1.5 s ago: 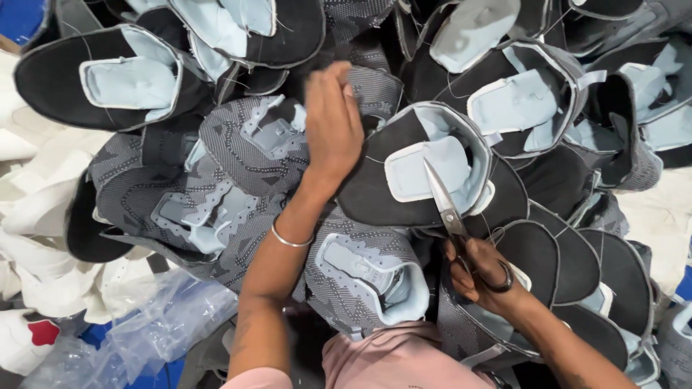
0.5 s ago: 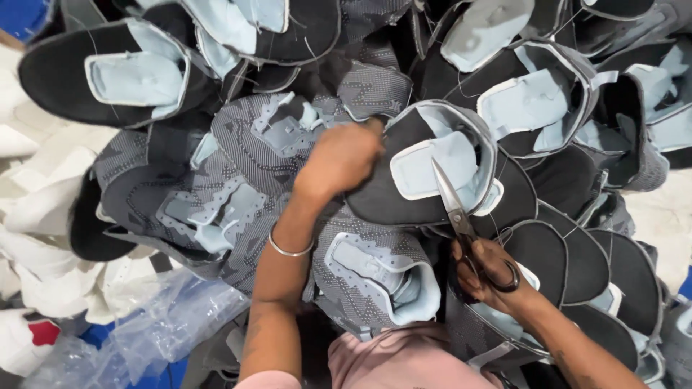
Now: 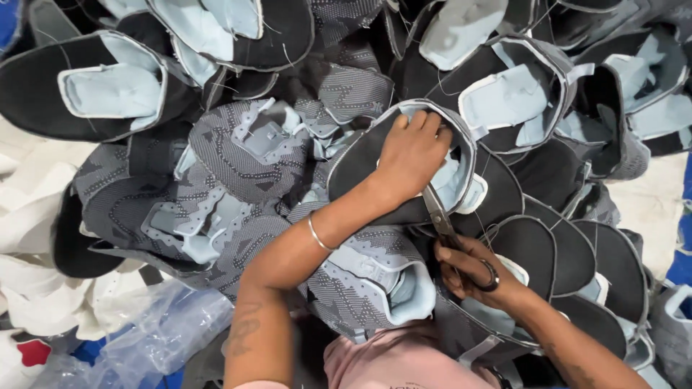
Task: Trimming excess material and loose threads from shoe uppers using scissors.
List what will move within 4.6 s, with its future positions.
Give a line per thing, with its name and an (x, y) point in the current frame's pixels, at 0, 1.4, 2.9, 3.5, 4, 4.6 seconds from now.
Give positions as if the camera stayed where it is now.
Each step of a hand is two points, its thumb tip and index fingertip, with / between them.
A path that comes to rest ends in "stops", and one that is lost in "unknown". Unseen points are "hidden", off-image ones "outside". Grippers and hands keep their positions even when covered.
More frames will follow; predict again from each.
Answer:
metal scissors with black handles: (441, 221) (552, 93) (546, 104) hidden hidden (527, 208)
gray knit shoe upper: (400, 168) (467, 135) (454, 128) (468, 119) (461, 112) (427, 124)
left hand: (443, 160)/(443, 139) (418, 153)/(406, 118) (408, 147)/(400, 136) (417, 171)/(427, 143) (420, 165)/(436, 135) (407, 174)/(415, 155)
right hand: (443, 250)/(442, 260) (511, 130)/(500, 95) (496, 139)/(519, 140) (525, 144)/(527, 114) (509, 158)/(531, 134) (519, 226)/(542, 204)

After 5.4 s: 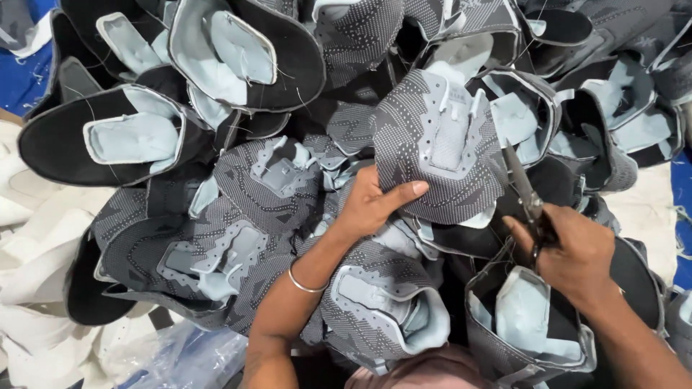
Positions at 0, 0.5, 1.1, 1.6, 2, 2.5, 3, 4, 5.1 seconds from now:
metal scissors with black handles: (531, 203) (487, 204) (485, 203) (494, 216) (585, 161) (554, 151) (528, 140) (524, 191) (532, 203)
gray knit shoe upper: (441, 146) (441, 141) (433, 156) (445, 161) (474, 169) (464, 175) (434, 175) (448, 185) (445, 199)
left hand: (420, 187)/(429, 178) (430, 189)/(439, 185) (413, 170)/(415, 149) (417, 180)/(421, 155) (431, 207)/(441, 182) (426, 197)/(436, 162) (406, 182)/(416, 153) (410, 191)/(425, 163) (410, 192)/(426, 163)
right hand: (502, 230)/(529, 211) (470, 223)/(504, 198) (479, 225)/(504, 206) (481, 233)/(506, 218) (555, 191)/(539, 178) (508, 194)/(490, 162) (480, 189)/(489, 173) (530, 215)/(552, 193) (549, 217)/(558, 180)

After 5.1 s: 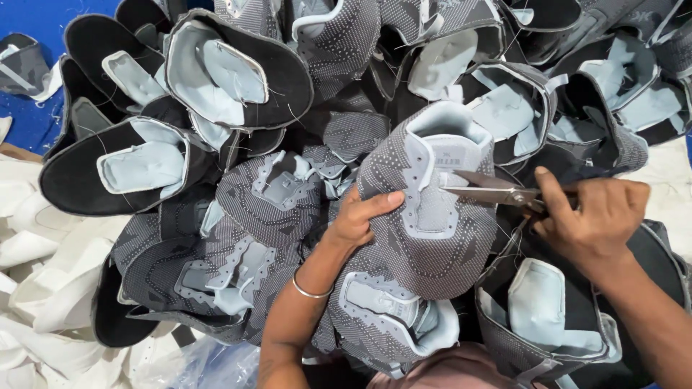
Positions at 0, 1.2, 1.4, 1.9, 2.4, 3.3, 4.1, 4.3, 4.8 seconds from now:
metal scissors with black handles: (521, 197) (507, 198) (507, 196) (506, 195) (521, 209) (564, 141) (540, 130) (519, 128) (434, 173)
gray knit shoe upper: (430, 200) (427, 191) (426, 189) (424, 189) (424, 193) (450, 180) (456, 200) (449, 205) (371, 207)
left hand: (395, 195)/(409, 167) (400, 193)/(410, 165) (400, 191)/(409, 162) (401, 190)/(408, 159) (399, 189)/(408, 154) (417, 192)/(421, 173) (419, 186)/(416, 161) (449, 212)/(453, 191) (350, 162)/(357, 135)
right hand: (540, 209)/(542, 171) (511, 211)/(537, 181) (512, 210)/(536, 181) (516, 209)/(533, 182) (526, 215)/(536, 192) (518, 182)/(513, 153) (497, 174)/(505, 143) (478, 190)/(486, 158) (407, 231)/(398, 173)

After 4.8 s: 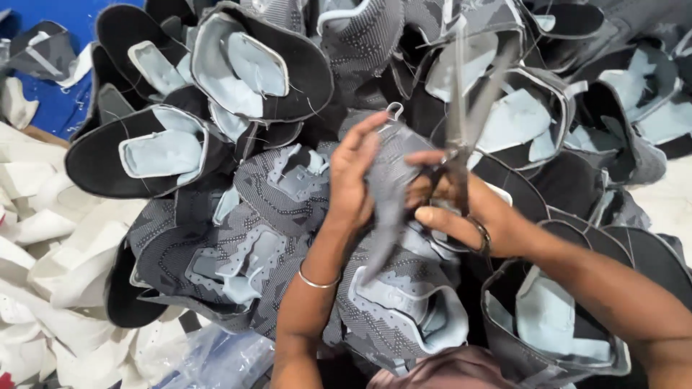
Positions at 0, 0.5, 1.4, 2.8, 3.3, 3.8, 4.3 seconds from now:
metal scissors with black handles: (458, 157) (463, 125) hidden (549, 85) (534, 89) (542, 66) (459, 136)
gray knit shoe upper: (391, 189) (372, 194) (537, 92) hidden hidden hidden hidden
gray knit shoe upper: (359, 41) (359, 41) (359, 41) (413, 92) (462, 125) (371, 129) (362, 128)
left hand: (373, 143)/(380, 118) (307, 132)/(336, 133) (520, 124)/(504, 111) (434, 167)/(434, 158) (523, 196)/(527, 155) (404, 218)/(395, 185) (408, 214)/(388, 188)
right hand: (428, 213)/(421, 156) (429, 179)/(442, 153) (515, 114)/(535, 77) (519, 110)/(525, 100) (499, 110)/(508, 102) (505, 99)/(512, 89) (443, 162)/(453, 133)

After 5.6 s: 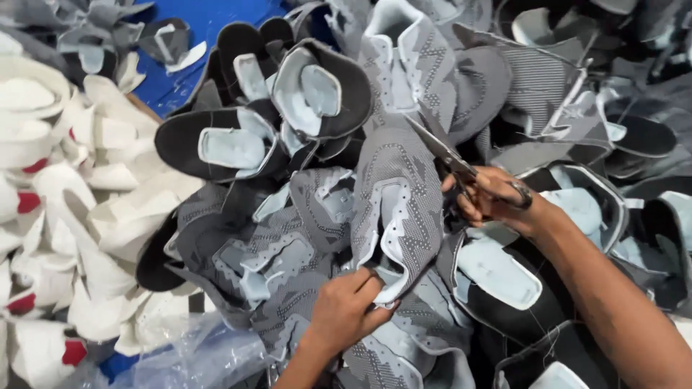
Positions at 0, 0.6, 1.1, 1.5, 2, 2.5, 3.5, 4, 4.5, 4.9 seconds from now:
metal scissors with black handles: (460, 168) (452, 214) (444, 203) (487, 212) (594, 174) (460, 170) (474, 240) (482, 282) (465, 266) (476, 273)
gray knit shoe upper: (397, 216) (306, 191) (368, 211) (391, 200) (425, 182) (399, 178) (446, 214) (466, 224) (467, 221) (476, 223)
left hand: (394, 307)/(375, 294) (254, 266)/(278, 247) (300, 263)/(324, 251) unknown
right hand: (483, 176)/(446, 191) (481, 235)/(452, 243) (436, 238)/(433, 244) (488, 258)/(474, 252) (557, 195)/(549, 178) (443, 205)/(468, 175) (471, 263)/(468, 267) (511, 290)/(484, 319) (494, 270)/(468, 296) (488, 290)/(471, 310)

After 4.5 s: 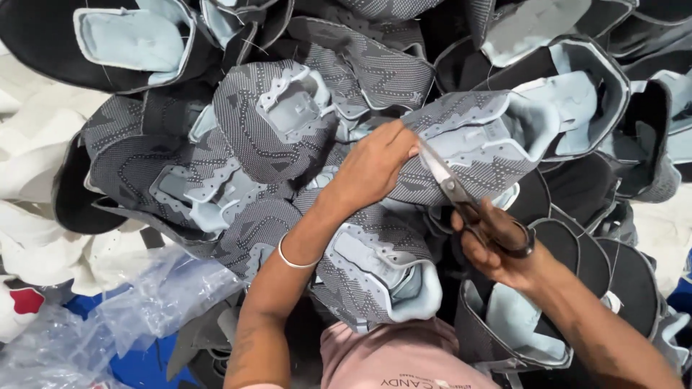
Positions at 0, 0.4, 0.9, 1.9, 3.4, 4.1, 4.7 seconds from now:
metal scissors with black handles: (456, 192) (470, 203) (472, 209) (503, 201) (496, 135) (457, 182) (471, 170)
gray knit shoe upper: (470, 146) (483, 150) (460, 147) (469, 160) (411, 152) (417, 154) (419, 151)
left hand: (418, 151)/(409, 148) (447, 187)/(453, 135) (414, 153)/(409, 149) (397, 152)/(386, 141) (401, 140)/(400, 128) (402, 131)/(393, 125) (408, 134)/(399, 127)
right hand: (490, 198)/(457, 226) (484, 224)/(461, 242) (511, 218)/(466, 242) (496, 244)/(487, 241) (446, 173)/(471, 171) (487, 185)/(457, 215) (508, 168)/(469, 200)

